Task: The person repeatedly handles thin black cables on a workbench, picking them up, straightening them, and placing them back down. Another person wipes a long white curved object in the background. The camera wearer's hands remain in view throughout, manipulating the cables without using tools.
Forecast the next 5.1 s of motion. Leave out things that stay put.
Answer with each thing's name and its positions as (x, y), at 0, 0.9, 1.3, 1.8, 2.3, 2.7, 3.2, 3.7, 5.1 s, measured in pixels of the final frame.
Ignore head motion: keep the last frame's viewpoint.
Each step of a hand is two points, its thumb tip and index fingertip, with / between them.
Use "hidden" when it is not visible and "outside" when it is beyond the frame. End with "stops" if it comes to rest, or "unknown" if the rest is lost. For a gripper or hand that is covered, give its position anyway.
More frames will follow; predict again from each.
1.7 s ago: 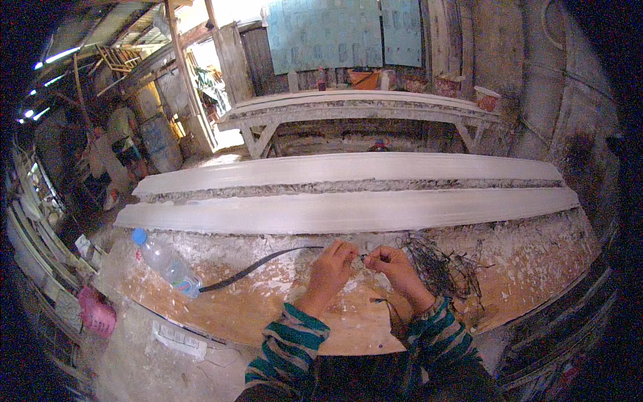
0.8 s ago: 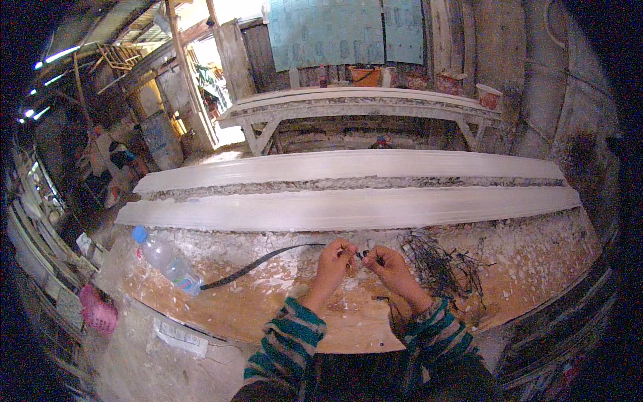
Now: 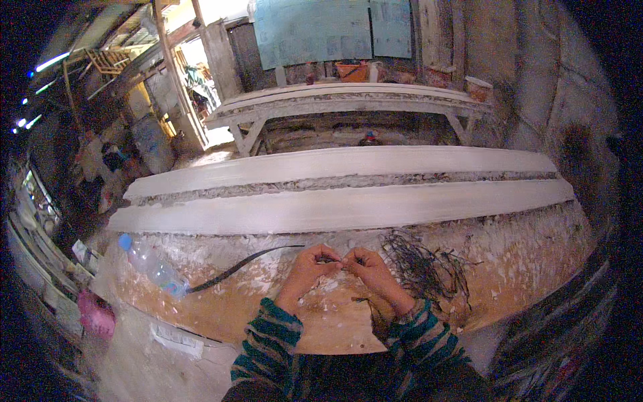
thin black plastic strand: (341, 261) (335, 263) (343, 256) (355, 253) (359, 250) (352, 249) stops
left hand: (341, 264)/(337, 260) (329, 261)/(329, 256) (341, 260)/(337, 244) (357, 262)/(346, 233) (344, 256)/(344, 246) (334, 251)/(333, 247) (334, 249)/(329, 249) (339, 251)/(333, 254) (330, 247)/(335, 235)
right hand: (345, 262)/(347, 267) (339, 264)/(344, 268) (346, 266)/(348, 263) (362, 250)/(364, 244) (365, 246)/(367, 241) (366, 244)/(370, 244) (366, 245)/(366, 240) (364, 247)/(365, 236) (356, 261)/(360, 262)

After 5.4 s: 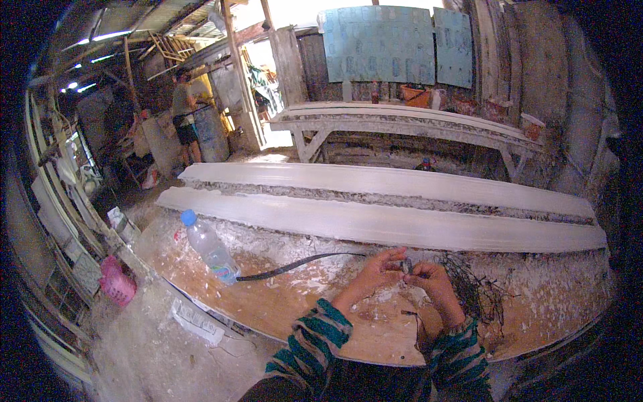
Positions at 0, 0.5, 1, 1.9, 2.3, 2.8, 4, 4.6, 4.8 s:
thin black plastic strand: (407, 266) (401, 281) (396, 265) (415, 269) (415, 264) (380, 269) (420, 276) (403, 259) (385, 268)
left hand: (402, 275)/(403, 253) (399, 280)/(408, 268) (379, 254)/(377, 249) (403, 280)/(398, 278) (401, 274)/(394, 274) (375, 252)/(372, 254) (411, 295)/(406, 296) (387, 260)/(382, 260) (375, 251)/(371, 252)
right hand: (407, 281)/(410, 282) (403, 292)/(409, 291) (407, 283)/(410, 282) (426, 262)/(431, 262) (429, 259)/(429, 253) (397, 287)/(392, 287) (433, 265)/(437, 262) (420, 269)/(423, 265) (398, 290)/(397, 285)

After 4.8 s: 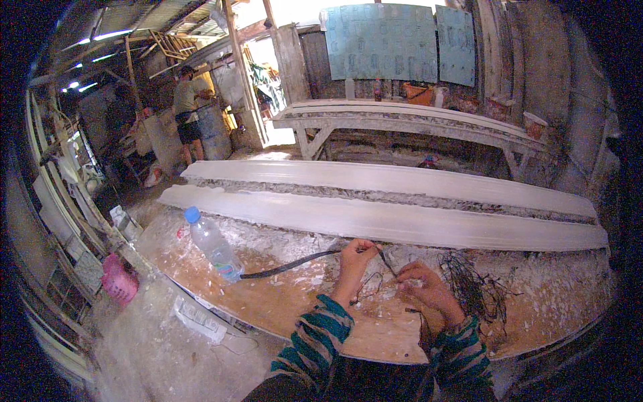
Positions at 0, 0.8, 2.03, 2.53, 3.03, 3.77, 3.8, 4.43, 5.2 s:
thin black plastic strand: (389, 265) (400, 271) (391, 261) (396, 264) (404, 263) (419, 280) (420, 279) (414, 256) (397, 267)
left hand: (378, 249)/(374, 250) (395, 263)/(390, 261) (369, 241)/(368, 251) (372, 243)/(373, 253) (391, 261)/(384, 264) (414, 297)/(407, 297) (415, 297)/(408, 297) (398, 263)/(394, 264) (391, 259)/(389, 257)
right hand: (402, 287)/(401, 283) (409, 284)/(414, 281) (418, 269)/(405, 273) (413, 277)/(409, 275) (416, 266)/(425, 265) (426, 262)/(427, 260) (426, 261)/(428, 258) (430, 259)/(431, 254) (404, 284)/(407, 280)

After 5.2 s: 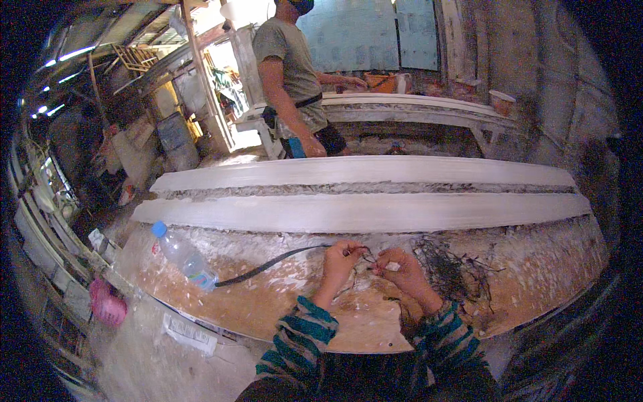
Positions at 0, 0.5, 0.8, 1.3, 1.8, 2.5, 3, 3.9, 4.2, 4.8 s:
thin black plastic strand: (369, 257) (401, 262) (402, 263) (376, 248) (365, 258) (400, 264) (396, 257) (353, 257) (382, 256) (480, 220)
left hand: (362, 249)/(360, 249) (395, 279)/(392, 281) (400, 283)/(398, 285) (357, 245)/(353, 246) (353, 244)/(352, 243) (396, 277)/(395, 278) (393, 272)/(392, 276) (339, 233)/(337, 241) (339, 235)/(336, 233) (282, 258)/(280, 254)
right hand: (378, 274)/(380, 270) (404, 244)/(410, 244) (404, 242)/(407, 238) (395, 254)/(398, 250) (380, 276)/(378, 273) (407, 246)/(411, 247) (407, 241)/(408, 240) (369, 274)/(373, 275) (393, 257)/(391, 259) (471, 231)/(478, 210)

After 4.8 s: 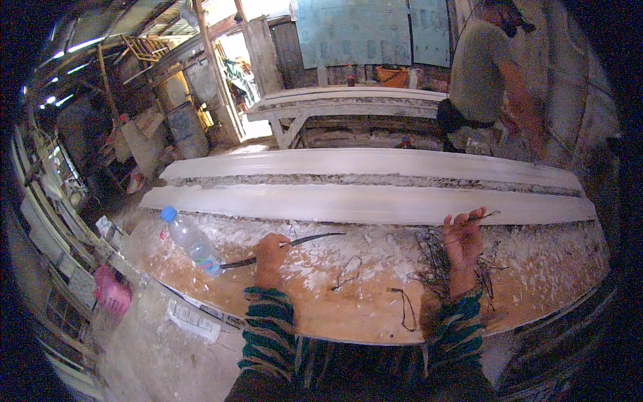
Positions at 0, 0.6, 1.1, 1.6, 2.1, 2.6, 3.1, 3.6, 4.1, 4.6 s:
long wide black plastic strip: (282, 247) (333, 226) (382, 243) (383, 241) (387, 242) (388, 239) (384, 243) (385, 249) (378, 240) (385, 243)
left hand: (289, 246)/(287, 242) (329, 218)/(327, 217) (377, 239)/(376, 242) (380, 242)/(382, 245) (377, 241)/(379, 244) (384, 244)/(383, 244) (382, 243)/(377, 242) (387, 251)/(385, 238) (382, 249)/(379, 234) (386, 253)/(385, 239)
right hand: (475, 227)/(483, 206) (468, 221)/(459, 209) (391, 247)/(393, 243) (386, 253)/(388, 247) (396, 245)/(396, 244) (395, 245)/(397, 244) (391, 250)/(393, 245) (390, 253)/(394, 251) (387, 257)/(389, 255) (390, 252)/(394, 253)

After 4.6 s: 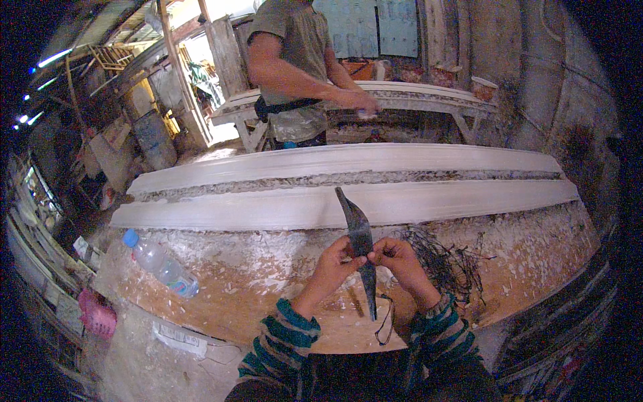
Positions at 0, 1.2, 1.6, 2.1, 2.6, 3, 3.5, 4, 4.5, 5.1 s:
long wide black plastic strip: (364, 252) (365, 255) (366, 255) (380, 268) (390, 262) (388, 266) (374, 287) (355, 272) (341, 279) (352, 275)
small knotted black loop: (385, 320) (385, 320) (385, 320) (385, 320) (385, 320) (385, 320) (385, 320) (385, 320) (389, 290) (415, 242)
left hand: (366, 259)/(363, 244) (366, 259)/(362, 240) (365, 260)/(360, 240) (375, 279)/(373, 244) (374, 304)/(386, 269) (373, 270)/(375, 249) (358, 252)/(357, 258) (339, 240)/(345, 241) (323, 231)/(326, 232) (337, 235)/(339, 239)
right hand: (370, 257)/(374, 257) (372, 263)/(377, 260) (373, 265)/(378, 259) (382, 249)/(382, 245) (400, 231)/(402, 235) (387, 242)/(393, 247) (372, 256)/(376, 260) (370, 266)/(372, 269) (389, 281)/(387, 276) (416, 227)/(418, 223)

